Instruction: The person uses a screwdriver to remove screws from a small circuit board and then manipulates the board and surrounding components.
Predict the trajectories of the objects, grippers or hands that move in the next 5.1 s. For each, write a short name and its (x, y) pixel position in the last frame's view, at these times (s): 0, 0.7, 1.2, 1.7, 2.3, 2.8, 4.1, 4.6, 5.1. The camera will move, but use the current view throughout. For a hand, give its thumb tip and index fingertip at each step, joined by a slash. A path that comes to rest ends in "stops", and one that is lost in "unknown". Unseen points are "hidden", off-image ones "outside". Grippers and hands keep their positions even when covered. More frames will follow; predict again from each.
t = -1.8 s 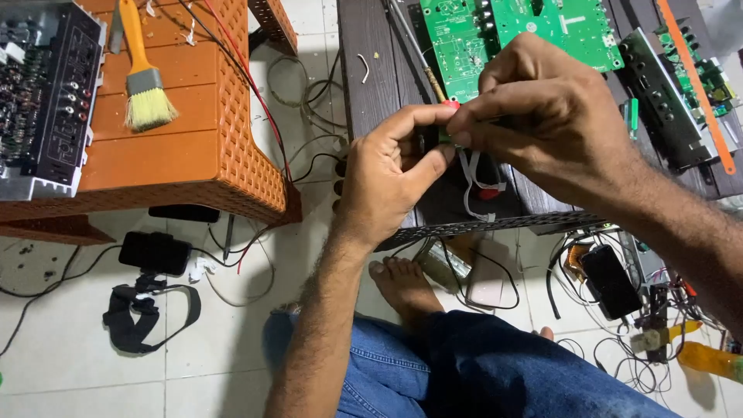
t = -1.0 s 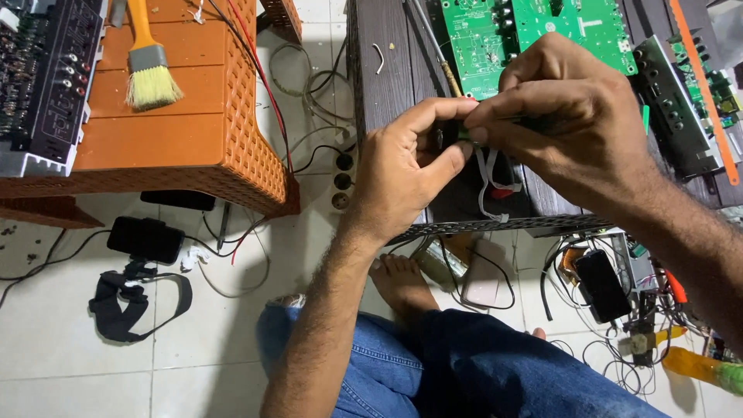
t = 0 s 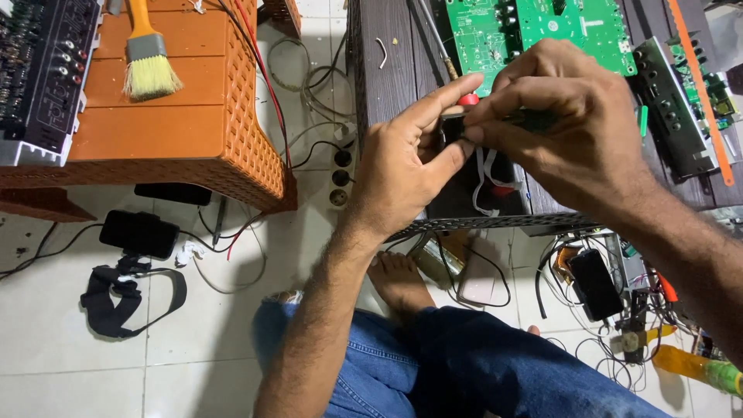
narrow green circuit board with black panel and white wires: (526, 120) (528, 117) (540, 119) (546, 110) (550, 116) (556, 116) stops
green-handled screwdriver: (643, 132) (643, 132) (643, 132) (643, 132) (622, 144) (698, 157) (581, 142) (570, 150) (560, 157)
left hand: (459, 151)/(473, 77) (465, 149)/(477, 91) (470, 146)/(480, 95) (473, 137)/(481, 86) (478, 142)/(486, 91) (479, 144)/(493, 94) (477, 145)/(490, 96) (476, 144)/(488, 100) (478, 149)/(497, 104)
right hand: (470, 132)/(478, 127) (476, 132)/(480, 116) (653, 307)/(614, 299) (492, 285)/(489, 287) (622, 141)/(637, 148) (713, 163)/outside (582, 153)/(606, 136) (576, 166)/(591, 156) (563, 160)/(593, 166)

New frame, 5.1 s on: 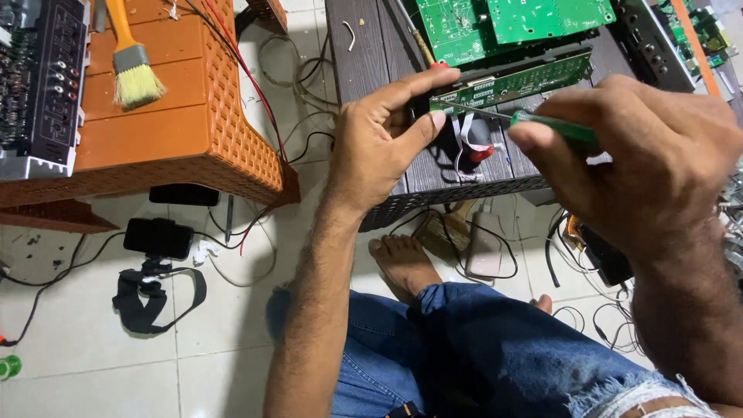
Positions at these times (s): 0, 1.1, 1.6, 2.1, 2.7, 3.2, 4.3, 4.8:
narrow green circuit board with black panel and white wires: (511, 82) (505, 81) (498, 83) (490, 75) (502, 62) (490, 62) (492, 63) (486, 64)
green-handled screwdriver: (517, 118) (512, 130) (507, 124) (523, 130) (529, 129) (518, 136) (525, 126) (516, 132)
right hand: (521, 121)/(555, 123) (516, 140)/(525, 119) (512, 131)/(527, 113) (521, 139)/(539, 126) (523, 140)/(534, 133) (511, 152)/(561, 170) (520, 136)/(561, 135) (510, 136)/(557, 157)

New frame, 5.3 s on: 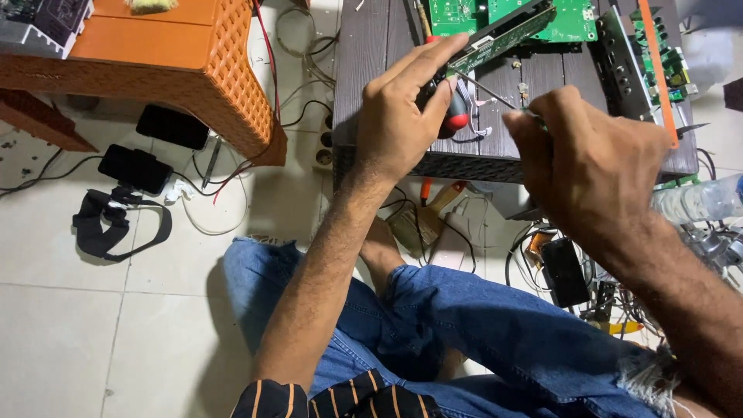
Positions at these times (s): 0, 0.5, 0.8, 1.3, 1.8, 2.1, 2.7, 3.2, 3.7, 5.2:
narrow green circuit board with black panel and white wires: (502, 39) (496, 41) (497, 43) (497, 46) (496, 46) (497, 47) (501, 47) (497, 50) (501, 53) (548, 63)
green-handled screwdriver: (519, 111) (516, 112) (512, 114) (510, 114) (504, 108) (509, 120) (504, 121) (513, 117) (500, 104) (651, 73)
left hand: (446, 84)/(456, 37) (444, 83)/(452, 35) (444, 87)/(451, 34) (444, 85)/(449, 38) (447, 87)/(451, 38) (445, 87)/(449, 36) (445, 83)/(456, 36) (443, 83)/(450, 37) (447, 85)/(462, 43) (462, 89)/(475, 34)
right hand: (512, 113)/(542, 131) (509, 115)/(538, 124) (507, 117)/(541, 104) (492, 123)/(539, 102) (515, 112)/(524, 153) (492, 127)/(523, 118) (492, 119)/(519, 142) (491, 113)/(516, 103) (503, 103)/(507, 126) (620, 86)/(630, 27)

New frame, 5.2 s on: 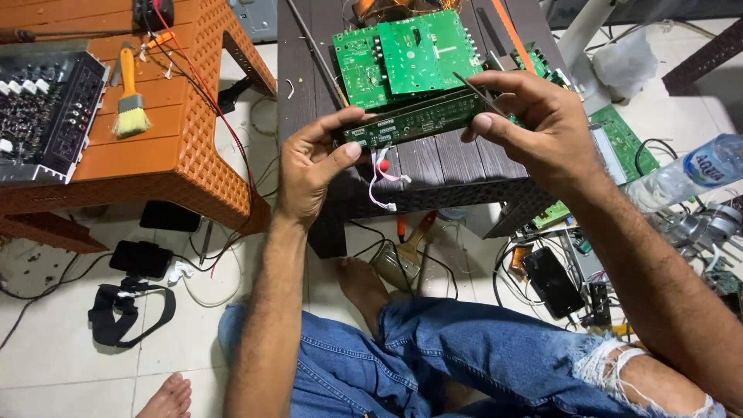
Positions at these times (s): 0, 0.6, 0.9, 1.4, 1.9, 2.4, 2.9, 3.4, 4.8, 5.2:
narrow green circuit board with black panel and white wires: (418, 121) (440, 118) (445, 115) (449, 122) (447, 123) (427, 105) (399, 89) (405, 100) (402, 101) (394, 100)
green-handled screwdriver: (499, 111) (500, 111) (501, 117) (501, 126) (496, 126) (489, 111) (434, 131) (430, 143) (429, 150) (421, 142)
left hand: (357, 154)/(356, 111) (442, 137)/(456, 86) (447, 123)/(462, 96) (444, 129)/(464, 103) (437, 128)/(463, 103) (427, 106)/(430, 107) (397, 94)/(399, 88) (405, 103)/(406, 99) (394, 103)/(399, 100) (392, 103)/(394, 99)
right hand: (478, 126)/(472, 80) (483, 120)/(481, 81) (478, 131)/(482, 85) (478, 141)/(480, 97) (475, 138)/(479, 98) (461, 125)/(466, 67) (424, 157)/(417, 138) (422, 159)/(421, 148) (413, 154)/(412, 151) (421, 149)/(418, 142)

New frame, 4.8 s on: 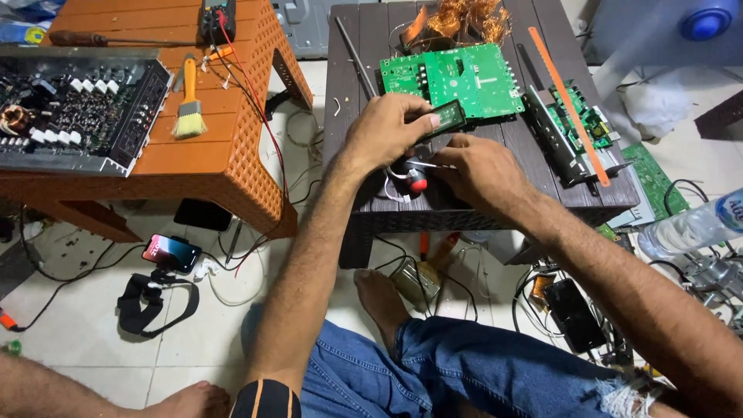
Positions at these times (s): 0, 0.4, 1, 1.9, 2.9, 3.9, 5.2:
green-handled screwdriver: (453, 167) (446, 160) (516, 131) (495, 124) (491, 117) hidden (491, 130)
left hand: (425, 123)/(429, 121) (425, 122)/(426, 119) (429, 127)/(429, 120) (431, 125)/(432, 126) (435, 112)/(432, 115) (434, 119)/(433, 116) (435, 118)/(429, 116)
right hand: (438, 170)/(437, 168) (445, 166)/(443, 160) (480, 133)/(481, 127) (468, 122)/(466, 115) (466, 121)/(468, 112) (466, 124)/(462, 108) (465, 124)/(459, 111)

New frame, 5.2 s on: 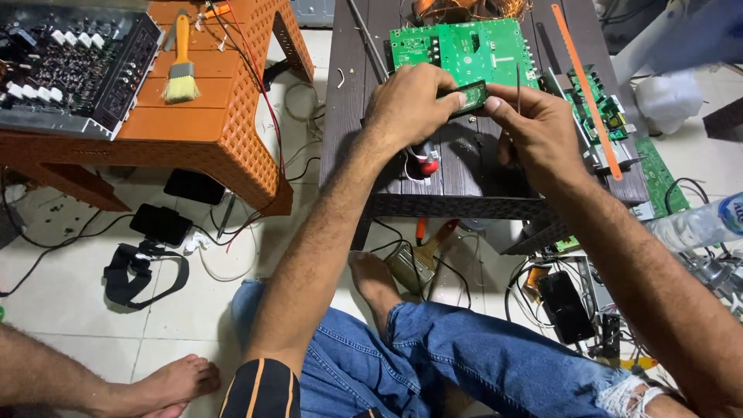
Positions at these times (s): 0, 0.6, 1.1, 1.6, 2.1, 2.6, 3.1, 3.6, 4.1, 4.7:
green-handled screwdriver: (518, 114) (514, 116) (513, 121) (522, 128) (546, 126) (546, 111) (527, 113) stops
left hand: (457, 98)/(450, 95) (458, 101)/(448, 104) (460, 101)/(446, 112) (461, 105)/(446, 115) (456, 101)/(443, 110) (452, 100)/(442, 112) (447, 99)/(439, 113) stops
right hand: (491, 105)/(485, 91) (491, 105)/(485, 94) (493, 106)/(486, 98) (519, 103)/(523, 101) (562, 131)/(546, 125) (554, 119)/(562, 109) (534, 123)/(542, 107) (531, 124)/(538, 109) (528, 121)/(537, 110) (536, 122)/(541, 114)

